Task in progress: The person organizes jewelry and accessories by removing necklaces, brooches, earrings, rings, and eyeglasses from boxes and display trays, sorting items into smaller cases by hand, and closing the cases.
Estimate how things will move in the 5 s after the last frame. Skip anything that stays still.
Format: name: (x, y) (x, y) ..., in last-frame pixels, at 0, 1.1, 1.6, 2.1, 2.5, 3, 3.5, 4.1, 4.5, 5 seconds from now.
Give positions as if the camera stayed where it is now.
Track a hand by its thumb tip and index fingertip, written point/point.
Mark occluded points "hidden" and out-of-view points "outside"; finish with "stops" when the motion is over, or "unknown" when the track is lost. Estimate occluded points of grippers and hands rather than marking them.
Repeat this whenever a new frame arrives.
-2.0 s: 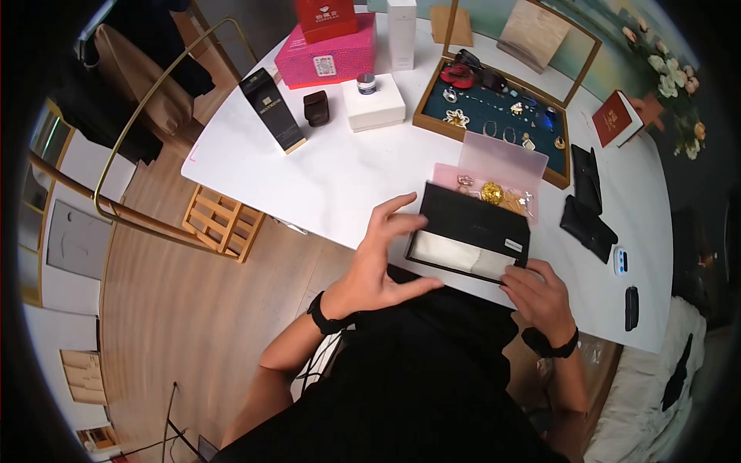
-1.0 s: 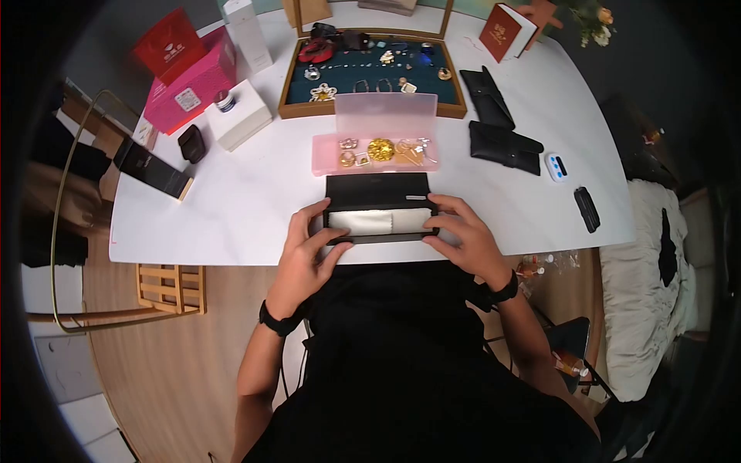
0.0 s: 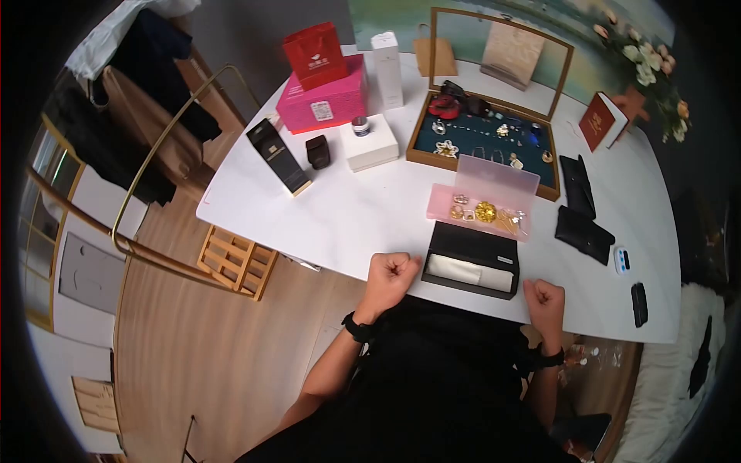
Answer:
thin-framed eyeglasses: (523, 127) (523, 127) (523, 127) (523, 127) (523, 127) (523, 127) (524, 120) (483, 235) (467, 244) (472, 249)
left hand: (417, 258)/(395, 278) (411, 256)/(387, 273) (410, 255)/(387, 272) (410, 256)/(387, 273) (411, 255)/(388, 272) (407, 256)/(382, 272) (407, 255)/(381, 272) (451, 250)/(432, 195) (451, 240)/(429, 205) (455, 244)/(458, 226)
right hand: (524, 283)/(540, 301) (525, 285)/(537, 301) (525, 284)/(537, 301) (525, 284)/(537, 301) (525, 282)/(540, 300) (546, 133)/(550, 136) (540, 131)/(541, 135) (525, 256)/(524, 248) (499, 279)/(499, 270) (506, 270)/(504, 251)

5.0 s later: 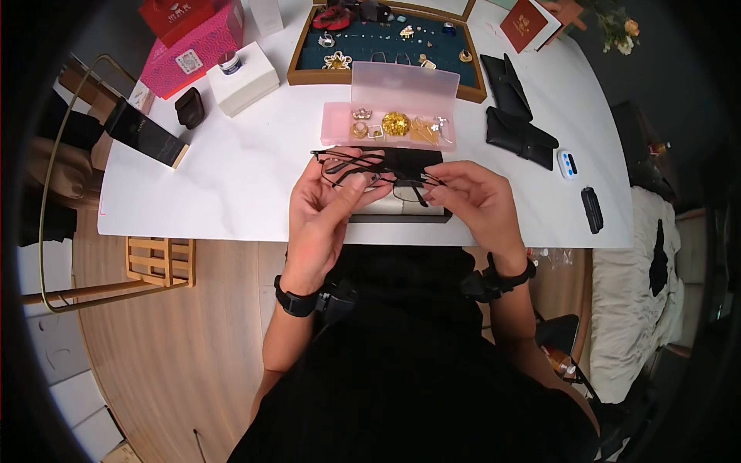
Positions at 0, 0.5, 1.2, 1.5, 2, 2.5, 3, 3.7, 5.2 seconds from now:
black rectangular glasses case: (391, 191) (391, 191) (391, 191) (391, 191) (396, 193) (398, 203) (400, 215) (399, 207) (395, 199)
thin-framed eyeglasses: (382, 179) (399, 201) (393, 200) (397, 207) (397, 207) (397, 207) hidden hidden hidden
left hand: (357, 175)/(359, 149) (357, 193)/(355, 178) (353, 198)/(350, 188) (331, 178)/(315, 169) (362, 233)/(334, 179) (354, 233)/(338, 183) (345, 229)/(350, 192) (357, 226)/(351, 189) (355, 217)/(349, 178)
right hand: (435, 194)/(428, 171) (441, 197)/(436, 185) (429, 199)/(431, 193) (457, 168)/(459, 161) (445, 185)/(452, 154) (457, 194)/(459, 181) (464, 217)/(458, 205) (443, 229)/(452, 195) (409, 158)/(416, 129)

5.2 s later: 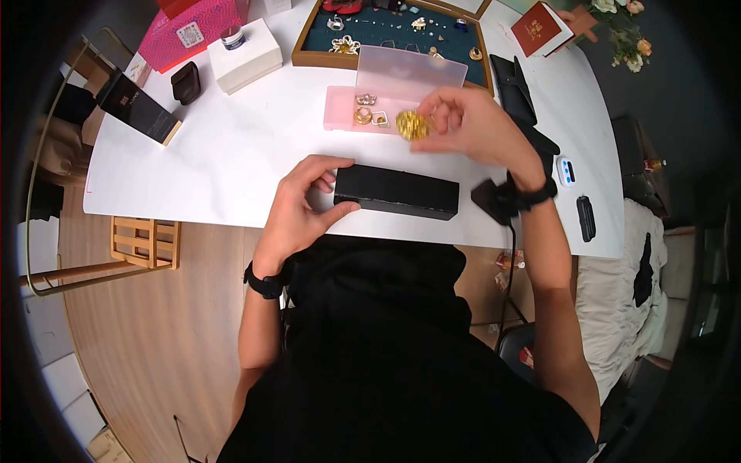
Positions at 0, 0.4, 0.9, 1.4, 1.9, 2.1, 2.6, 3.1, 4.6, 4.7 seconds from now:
gold flower brooch: (412, 125) (403, 184) stops
gold hoop earring with dangling bars: hidden hidden hidden hidden (427, 117) (427, 117) (424, 116) (465, 127) (435, 238) (432, 238)
gold hoop earring with dangling bars: hidden hidden hidden hidden (434, 121) (434, 121) (428, 119) (470, 129) (446, 232) (445, 234)
right hand: (415, 151)/(424, 122) (406, 210)/(426, 177) (437, 225)/(445, 181) (441, 219)/(452, 181) (455, 118)/(456, 114) (445, 122)/(448, 118) (434, 119)/(442, 118) (481, 140)/(489, 138) (442, 243)/(445, 215) (440, 245)/(443, 216)

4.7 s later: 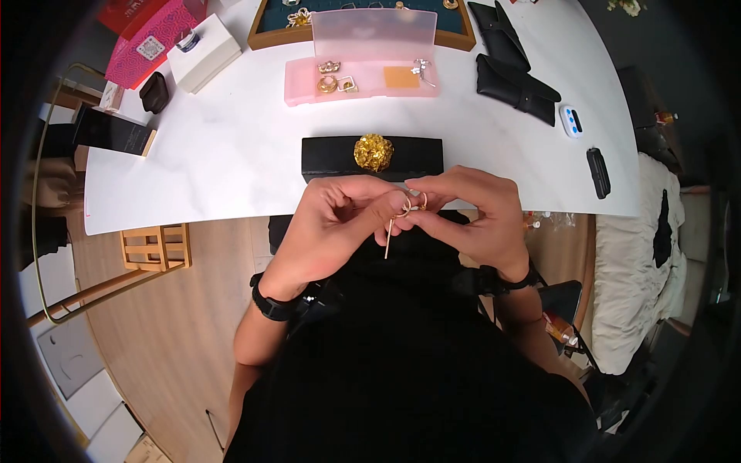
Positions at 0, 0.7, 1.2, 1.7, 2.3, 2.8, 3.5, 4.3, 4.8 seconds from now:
gold hoop earring with dangling bars: (402, 208) (398, 215) (406, 213) (394, 217) (394, 203) (388, 196) (325, 176) (329, 150) (327, 151)
gold hoop earring with dangling bars: (418, 201) (419, 216) (415, 212) (403, 214) (402, 205) (396, 200) (458, 158) (457, 160) (447, 165)
left hand: (400, 201)/(414, 199) (389, 215)/(396, 210) (387, 220)/(393, 218) (387, 220)/(388, 212) (387, 207)/(389, 198) (379, 198)/(382, 192) (323, 173)/(323, 166) (326, 146)/(319, 143) (317, 138)/(315, 133)
right hand: (416, 214)/(412, 181) (407, 230)/(410, 202) (397, 230)/(411, 201) (410, 214)/(410, 202) (408, 199)/(409, 189) (403, 197)/(401, 194) (465, 158)/(460, 158) (465, 161)/(462, 160) (455, 166)/(453, 165)

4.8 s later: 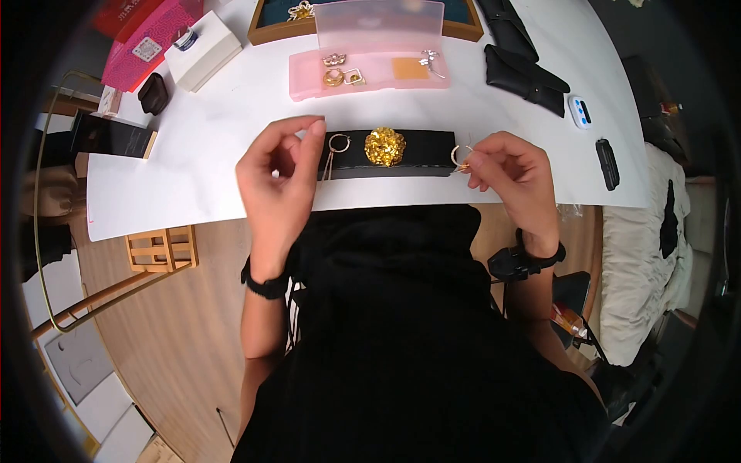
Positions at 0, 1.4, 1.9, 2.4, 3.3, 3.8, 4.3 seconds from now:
gold hoop earring with dangling bars: (462, 159) (402, 207) (401, 205) (412, 190) (478, 145) (439, 146) (419, 142)
left hand: (327, 133)/(325, 128) (386, 212)/(391, 206) (396, 216)/(400, 209) (403, 203)/(409, 188) (272, 164)/(265, 159) (289, 164)/(282, 157) (292, 165)/(285, 157)
right hand: (470, 160)/(468, 159) (407, 202)/(408, 195) (416, 202)/(411, 189) (420, 198)/(421, 185) (486, 138)/(484, 137) (448, 143)/(448, 138) (439, 137)/(436, 128)

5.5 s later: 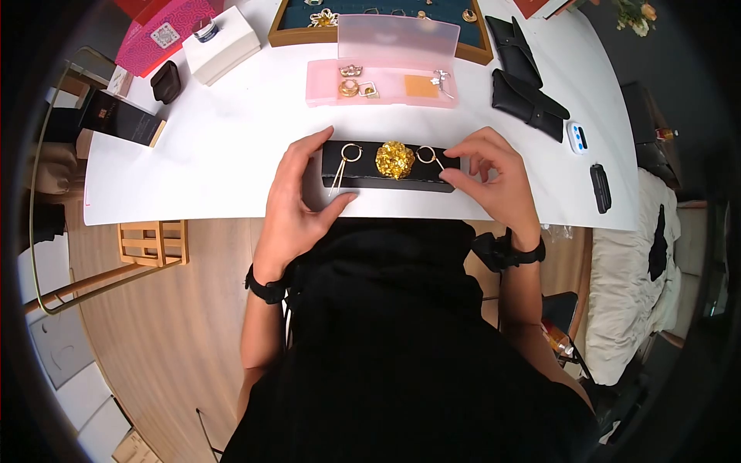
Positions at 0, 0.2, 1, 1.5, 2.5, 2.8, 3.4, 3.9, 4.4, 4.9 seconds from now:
black rectangular glasses case: (391, 166) (391, 165) (260, 162) (189, 164) (174, 111) stops
gold flower brooch: (395, 160) (395, 160) (253, 157) (182, 161) (159, 141) stops
gold hoop earring with dangling bars: (350, 155) (350, 155) (217, 168) (158, 179) (142, 166) stops
gold hoop earring with dangling bars: (427, 156) (427, 156) (279, 141) (202, 141) (175, 120) stops
silver flower sprig brooch: (440, 79) (440, 79) (440, 79) (440, 79) (440, 79) (440, 79) (443, 79) (437, 86) outside outside
left hand: (349, 194)/(332, 131) (342, 188)/(327, 129) (227, 198)/(206, 155) (173, 204)/(151, 173) (131, 203)/(99, 179) (175, 92)/(156, 145) outside outside unknown
right hand: (445, 181)/(451, 153) (442, 195)/(449, 146) (316, 169)/(306, 126) (299, 183)/(289, 127) (385, 193)/(382, 164) (396, 186)/(387, 161) (456, 80)/(459, 79) (450, 85)/(454, 87) outside outside

